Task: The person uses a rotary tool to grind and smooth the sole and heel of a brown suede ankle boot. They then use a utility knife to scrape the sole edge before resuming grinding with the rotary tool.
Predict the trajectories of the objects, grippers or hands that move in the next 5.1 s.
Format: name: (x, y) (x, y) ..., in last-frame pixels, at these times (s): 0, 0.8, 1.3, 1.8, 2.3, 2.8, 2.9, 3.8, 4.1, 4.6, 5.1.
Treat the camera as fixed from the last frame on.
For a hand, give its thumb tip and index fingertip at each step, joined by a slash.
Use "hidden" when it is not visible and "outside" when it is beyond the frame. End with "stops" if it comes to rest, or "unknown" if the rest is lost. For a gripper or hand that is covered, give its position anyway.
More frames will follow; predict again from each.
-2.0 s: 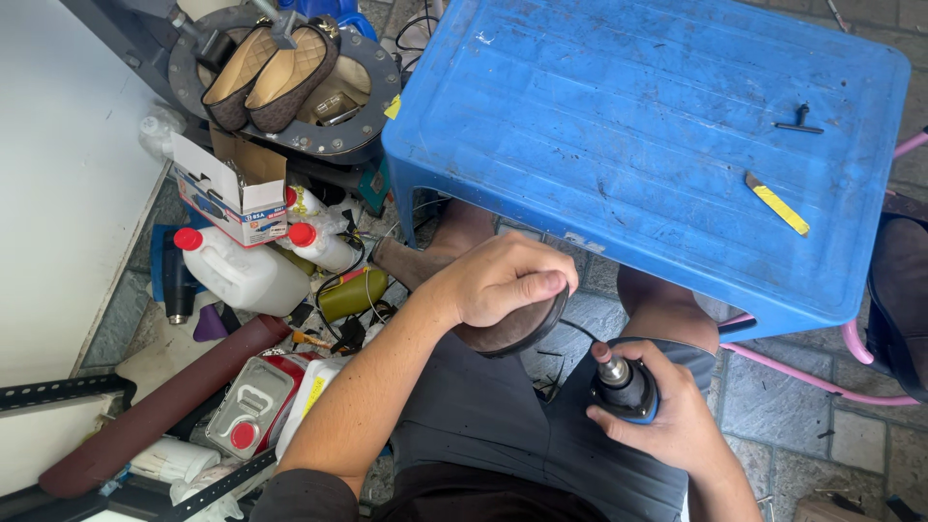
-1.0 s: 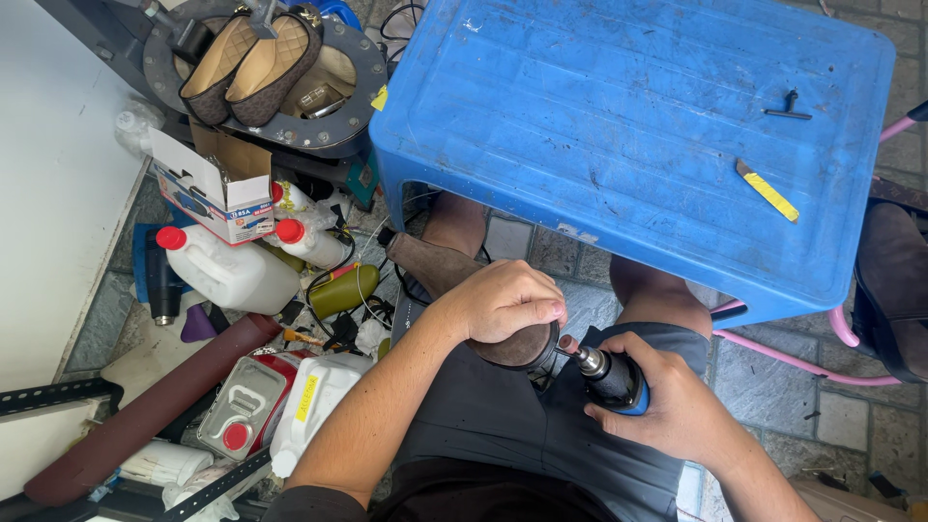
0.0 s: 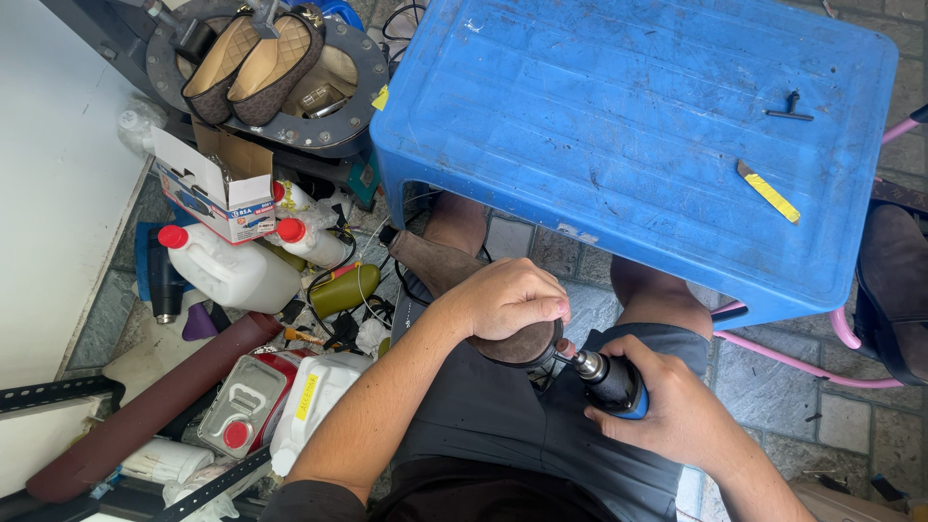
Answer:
brown suede ankle boot: (480, 297) (482, 295) (467, 300) (472, 301) (472, 300) (473, 298) (472, 299) (469, 336) stops
blue and black rotary tool: (618, 386) (612, 391) (641, 378) (625, 382) (627, 380) (621, 382) (625, 380) (637, 378) (631, 379) (621, 375) (624, 376)
left hand: (567, 308)/(563, 325) (567, 302)/(566, 320) (569, 264)/(564, 287) (574, 278)/(570, 300) (575, 277)/(570, 300) (576, 277)/(568, 301) (577, 278)/(559, 306) (555, 274)/(559, 296) (559, 276)/(556, 305) (562, 279)/(556, 311) (559, 271)/(564, 277)
right hand: (586, 417)/(595, 359) (585, 421)/(592, 361) (606, 405)/(624, 350) (590, 407)/(604, 352) (589, 403)/(605, 346) (588, 407)/(602, 350) (588, 404)/(605, 351) (598, 395)/(620, 344) (593, 404)/(611, 352) (585, 398)/(604, 350) (593, 398)/(611, 343)

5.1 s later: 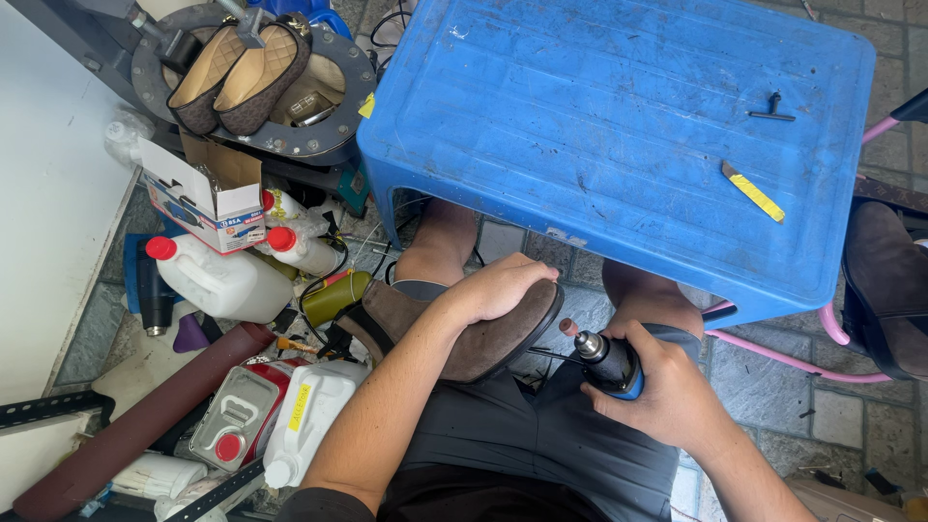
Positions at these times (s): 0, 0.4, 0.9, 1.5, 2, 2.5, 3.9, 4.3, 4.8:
brown suede ankle boot: (464, 336) (466, 336) (464, 335) (465, 336) (465, 334) (465, 335) (458, 329) (433, 328) (463, 168)
blue and black rotary tool: (615, 370) (611, 364) (608, 365) (609, 367) (611, 366) (614, 361) (635, 364) (656, 390) (653, 414)
left hand: (549, 268)/(554, 275) (552, 269)/(556, 276) (551, 269)/(554, 287) (553, 270)/(553, 297) (553, 268)/(559, 278) (551, 268)/(558, 277) (549, 255)/(557, 297) (517, 352)/(522, 258) (564, 304)/(598, 308)
right hand: (585, 393)/(601, 338) (584, 386)/(601, 331) (580, 388)/(597, 335) (580, 390)/(596, 336) (581, 389)/(598, 337) (586, 387)/(599, 330) (601, 386)/(621, 333) (667, 352)/(663, 319) (678, 409)/(650, 358)

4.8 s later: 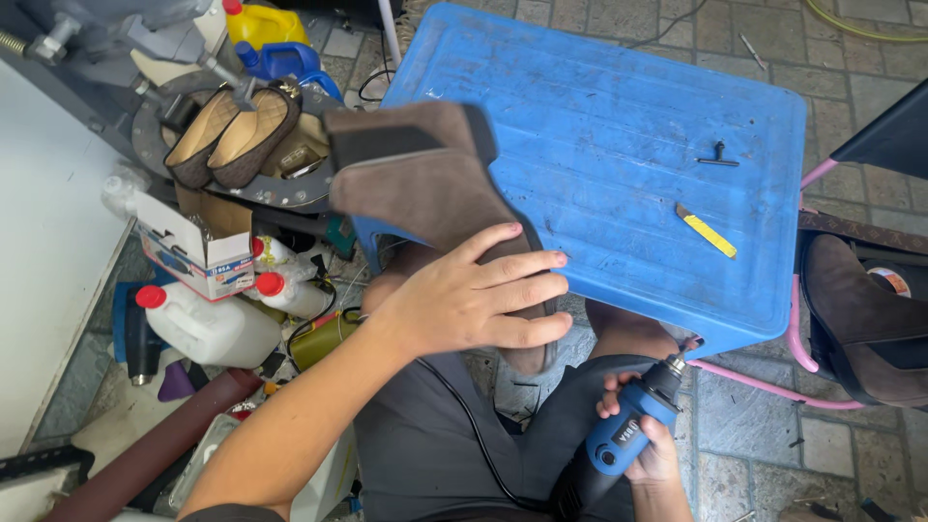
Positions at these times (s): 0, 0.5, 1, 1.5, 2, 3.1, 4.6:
brown suede ankle boot: (442, 203) (501, 180) (477, 172) (505, 176) (528, 177) (534, 169) (531, 166)
blue and black rotary tool: (628, 428) (644, 432) (657, 397) (628, 388) (587, 340) (567, 327) (560, 324)
left hand: (534, 321)/(561, 323) (528, 311)/(548, 285) (510, 223)/(496, 200) (538, 199)/(482, 143) (528, 234)/(544, 153) (531, 237)/(555, 154) (537, 228)/(549, 147)
right hand: (649, 421)/(624, 375) (662, 426)/(644, 383) (662, 385)/(666, 339) (635, 373)/(629, 334) (565, 334)/(566, 299) (538, 338)/(551, 304) (532, 337)/(544, 300)

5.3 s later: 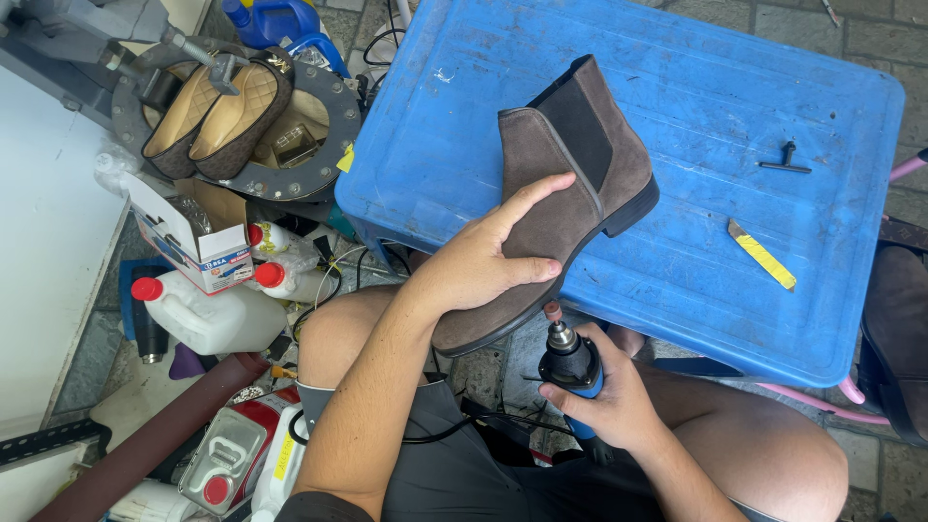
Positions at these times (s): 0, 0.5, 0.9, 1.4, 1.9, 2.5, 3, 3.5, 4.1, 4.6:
blue and black rotary tool: (574, 374) (589, 368) (584, 367) (576, 372) (571, 377) (571, 374) (571, 373) (553, 388) (583, 363) (577, 368)
right hand: (543, 392)/(556, 349) (557, 387)/(575, 343) (551, 386)/(569, 340) (545, 394)/(565, 348) (541, 399)/(559, 355) (540, 400)/(557, 354) (540, 397)/(559, 351) (526, 412)/(542, 367) (552, 384)/(568, 339) (548, 391)/(565, 340)

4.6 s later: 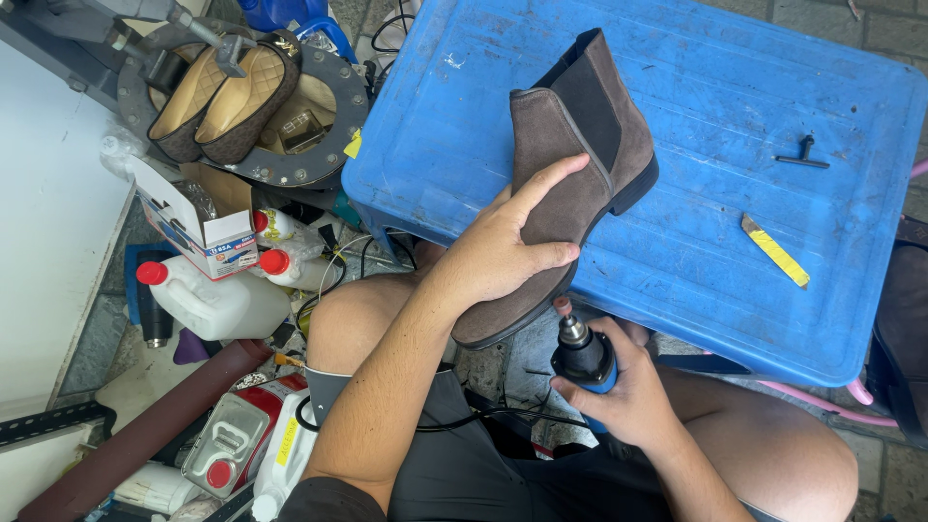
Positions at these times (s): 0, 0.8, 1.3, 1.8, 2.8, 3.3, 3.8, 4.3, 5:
brown suede ankle boot: (563, 194) (577, 181) (586, 185) (583, 184) (580, 184) stops
blue and black rotary tool: (586, 364) (610, 365) (602, 364) (599, 362) (585, 371) (586, 369) (586, 369) (581, 373) (595, 360)
left hand: (580, 258)/(585, 154) (600, 244)/(598, 139) (607, 253)/(615, 152) (605, 250)/(610, 148) (602, 251)/(607, 148) stops
right hand: (555, 386)/(574, 336) (579, 384)/(600, 337) (568, 383)/(590, 337) (567, 380)/(589, 334) (554, 393)/(575, 346) (554, 393)/(572, 347) (556, 391)/(574, 347) (549, 395)/(568, 351) (564, 379)/(584, 335)

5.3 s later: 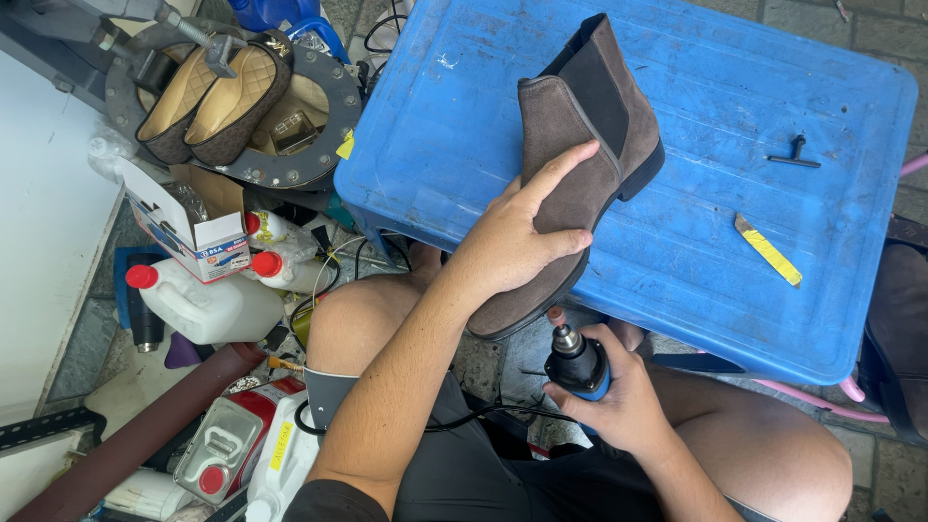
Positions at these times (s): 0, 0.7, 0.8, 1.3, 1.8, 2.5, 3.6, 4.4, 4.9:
brown suede ankle boot: (571, 180) (575, 176) (574, 168) (603, 171) (601, 175) (600, 173) stops
blue and black rotary tool: (580, 370) (574, 375) (591, 374) (606, 373) (595, 368) (597, 360) (589, 365) (581, 366) (571, 372)
left hand: (598, 243)/(597, 144) (599, 241)/(596, 142) (602, 228)/(594, 127) (618, 265)/(623, 133) (607, 250)/(628, 153) (605, 250)/(624, 153) (603, 249)/(623, 150) stops
right hand: (546, 391)/(565, 346) (545, 398)/(561, 354) (561, 396)/(579, 346) (575, 390)/(595, 337) (565, 384)/(590, 337) (564, 378)/(587, 333) (557, 383)/(576, 339) (550, 384)/(570, 341) (542, 393)/(563, 350)

